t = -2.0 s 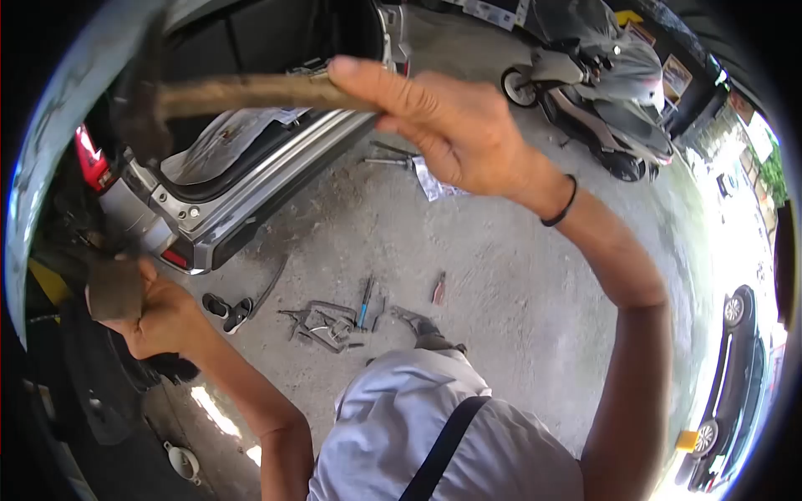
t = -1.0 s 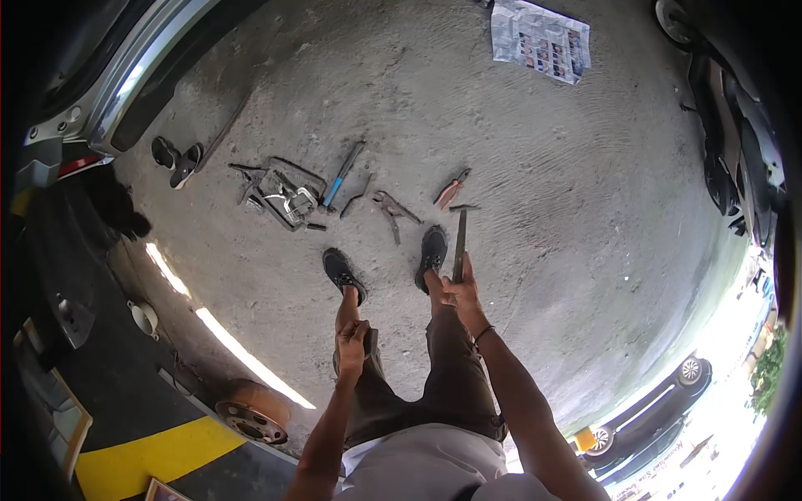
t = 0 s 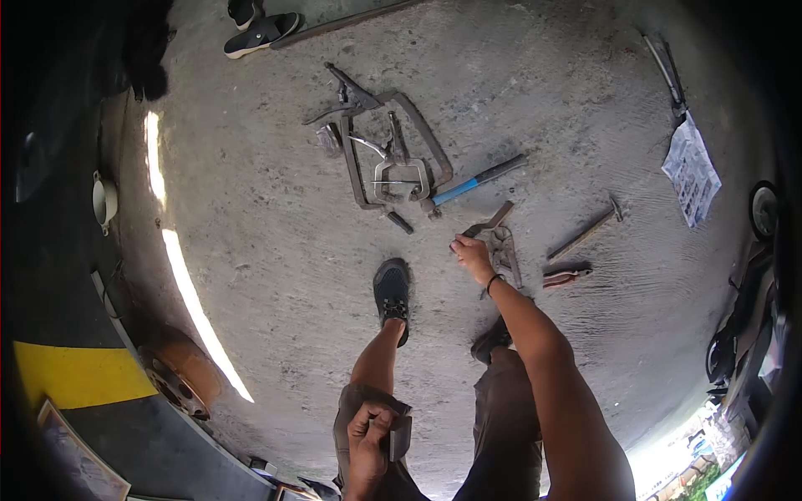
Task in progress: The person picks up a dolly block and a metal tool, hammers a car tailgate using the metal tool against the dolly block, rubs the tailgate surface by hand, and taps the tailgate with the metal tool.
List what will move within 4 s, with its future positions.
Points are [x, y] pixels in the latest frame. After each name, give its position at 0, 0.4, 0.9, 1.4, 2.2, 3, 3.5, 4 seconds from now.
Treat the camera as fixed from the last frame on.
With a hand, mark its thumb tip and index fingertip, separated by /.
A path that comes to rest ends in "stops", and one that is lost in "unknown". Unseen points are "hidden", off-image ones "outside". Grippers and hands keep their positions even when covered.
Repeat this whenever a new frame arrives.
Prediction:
steel dolly block: [399, 436] outside hidden hidden hidden hidden hidden hidden
flat rusty metal slapping tool: [489, 223] [481, 352] outside hidden hidden hidden hidden hidden
left hand: [388, 411]/[392, 418] [361, 498]/[373, 499] unknown
right hand: [453, 243]/[454, 235] [497, 399]/[499, 365] outside unknown

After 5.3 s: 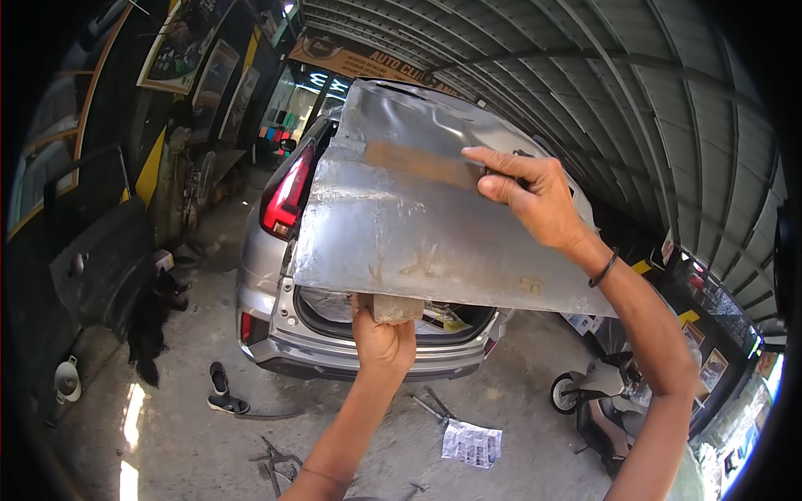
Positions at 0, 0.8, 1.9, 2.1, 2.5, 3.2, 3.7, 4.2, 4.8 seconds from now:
steel dolly block: [396, 308] [386, 308] [392, 309] [397, 307] [401, 310] [366, 304] stops
flat rusty metal slapping tool: [430, 167] [401, 188] [408, 161] [448, 117] [423, 200] [400, 173] [385, 171] [413, 132] [420, 152]
left hand: [375, 287]/[373, 266] [374, 288]/[369, 262] [381, 283]/[374, 261] [382, 283]/[378, 260] [390, 288]/[381, 263] [340, 281]/[341, 257] [350, 284]/[347, 258] [356, 277]/[355, 255] [355, 272]/[360, 251]
right hand: [481, 187]/[471, 164] [455, 210]/[445, 179] [462, 187]/[448, 160] [489, 169]/[478, 144] [485, 195]/[475, 171] [452, 189]/[444, 158] [449, 192]/[439, 160] [468, 168]/[455, 147] [480, 167]/[458, 154]

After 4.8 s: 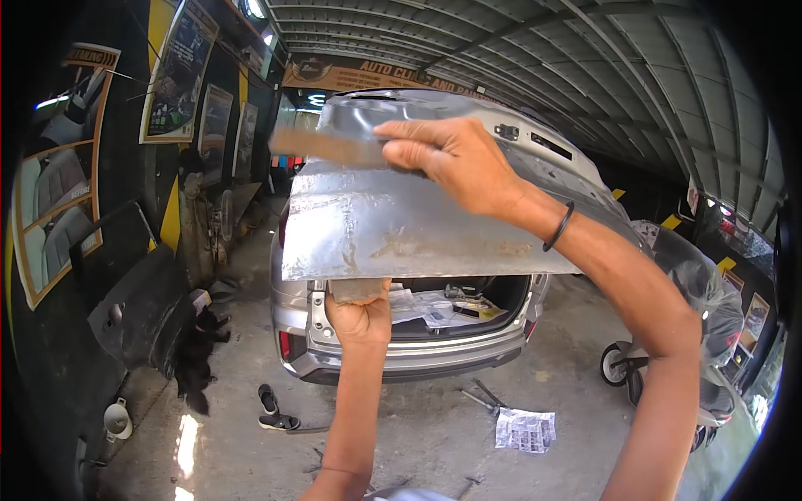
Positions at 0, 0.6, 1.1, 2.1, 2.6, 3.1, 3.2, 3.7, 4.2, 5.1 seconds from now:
steel dolly block: [357, 291] [368, 291] [387, 290] [371, 288] [371, 291] [360, 289] [361, 291] [375, 289] [388, 288] [401, 287]
flat rusty metal slapping tool: [345, 150] [371, 168] [389, 229] [365, 118] [336, 200] [330, 136] [348, 215] [329, 168] [395, 155] [395, 109]
left hand: [340, 265]/[343, 247] [349, 273]/[353, 252] [369, 271]/[362, 249] [346, 271]/[340, 253] [342, 274]/[341, 254] [332, 272]/[329, 250] [335, 273]/[330, 253] [352, 268]/[349, 251] [371, 271]/[363, 253] [381, 271]/[368, 250]
right hand: [391, 148]/[385, 142] [431, 176]/[417, 159] [442, 227]/[432, 203] [401, 153]/[389, 116] [376, 212]/[359, 181] [368, 172]/[361, 145] [396, 227]/[382, 198] [373, 203]/[365, 175] [436, 178]/[426, 155] [430, 151]/[414, 127]

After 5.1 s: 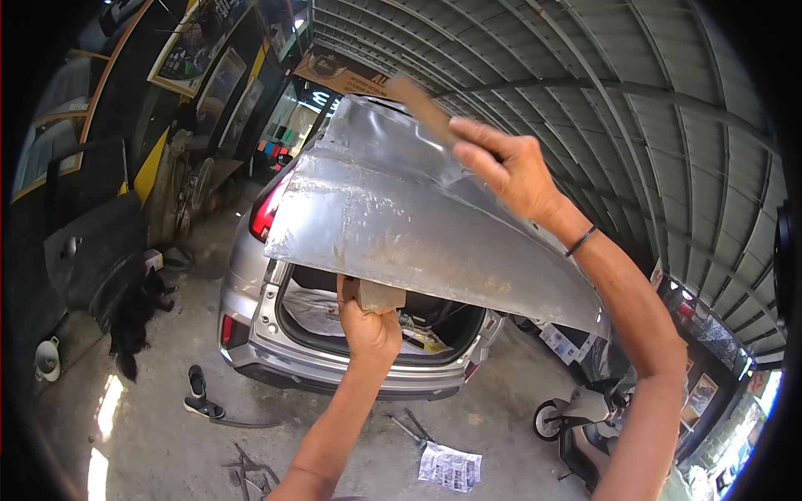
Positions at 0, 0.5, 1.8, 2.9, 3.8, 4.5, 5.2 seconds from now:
steel dolly block: [381, 296] [383, 298] [384, 298] [370, 296] [373, 297] [355, 291] [361, 299]
flat rusty metal slapping tool: [432, 119] [411, 200] [416, 154] [406, 231] [379, 208] [390, 148] [406, 267]
left hand: [365, 274]/[356, 250] [368, 275]/[362, 254] [366, 279]/[361, 255] [353, 276]/[350, 255] [353, 275]/[350, 252] [334, 269]/[333, 247] [347, 279]/[348, 256]
right hand: [454, 168]/[443, 142] [454, 221]/[442, 199] [454, 194]/[445, 162] [452, 254]/[443, 230] [426, 233]/[419, 202] [421, 218]/[406, 180] [453, 290]/[441, 258]

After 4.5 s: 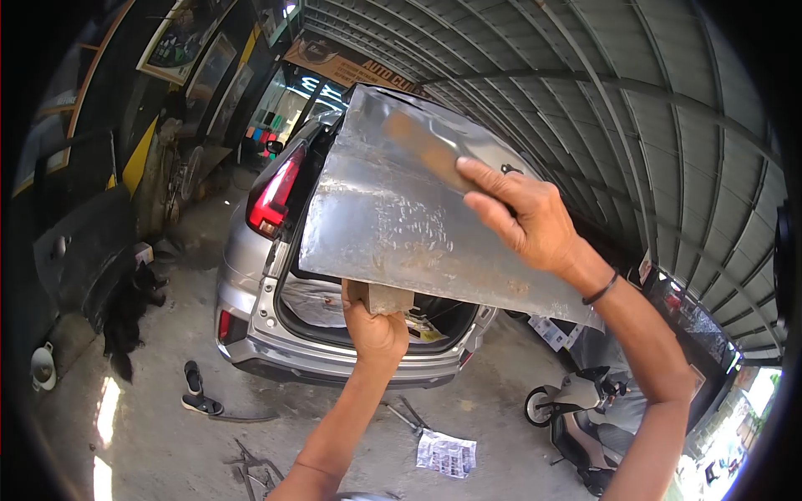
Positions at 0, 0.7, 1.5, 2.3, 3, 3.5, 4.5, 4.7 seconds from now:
steel dolly block: [388, 298] [392, 304] [365, 449] [434, 321] [452, 326] [443, 310] [463, 313] [460, 314]
flat rusty metal slapping tool: [434, 155] [452, 280] hidden [500, 413] [493, 310] [498, 265] [501, 273] [485, 292]
left hand: [367, 277]/[363, 253] [377, 286]/[377, 261] [368, 459]/[357, 442] [449, 313]/[417, 300] [434, 310]/[426, 281] [424, 302]/[414, 275] [441, 295]/[453, 273] [440, 308]/[448, 282]
right hand: [463, 229]/[449, 190] [496, 302]/[481, 269] [407, 495]/[405, 494] [498, 437]/[505, 423] [542, 314]/[545, 294] [548, 289]/[554, 266] [554, 294]/[563, 272] [535, 297]/[537, 280]

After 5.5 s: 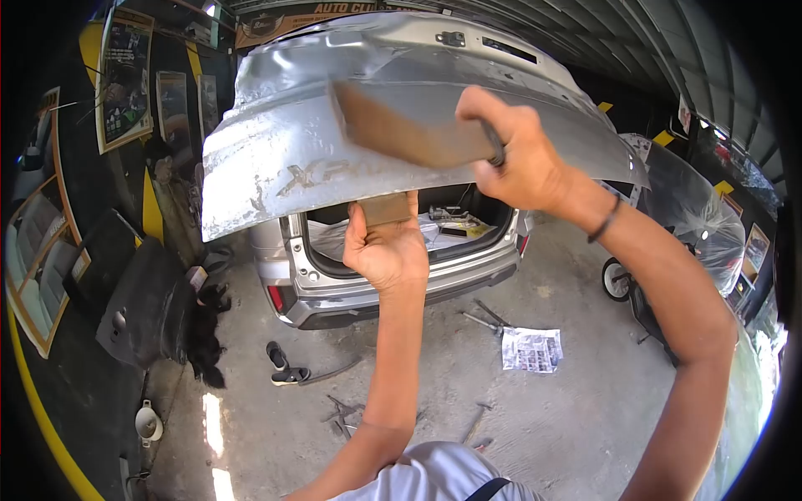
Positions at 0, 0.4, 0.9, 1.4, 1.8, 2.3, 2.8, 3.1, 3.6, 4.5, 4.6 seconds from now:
steel dolly block: [385, 209] [393, 209] [396, 207] [412, 205] [413, 205] [386, 212] [401, 210] [404, 207] [414, 206] [386, 212] [382, 213]
flat rusty metal slapping tool: [416, 142] [419, 164] [460, 146] [442, 156] [510, 155] [430, 164] [436, 180] [433, 169] [465, 141] [417, 141] [416, 156]
left hand: [350, 210]/[355, 181] [362, 205]/[366, 177] [363, 210]/[366, 183] [379, 200]/[383, 173] [381, 205]/[382, 183] [354, 208]/[357, 186] [369, 207]/[368, 185] [375, 206]/[375, 182] [382, 205]/[385, 185] [356, 212]/[355, 193] [349, 212]/[350, 192]
right hand: [478, 159]/[464, 125] [492, 154]/[471, 110] [493, 164]/[477, 109] [523, 162]/[494, 113] [514, 168]/[500, 116] [509, 159]/[479, 117] [504, 163]/[475, 121] [507, 168]/[476, 129] [511, 170]/[492, 120] [499, 147]/[465, 105] [469, 157]/[440, 113]

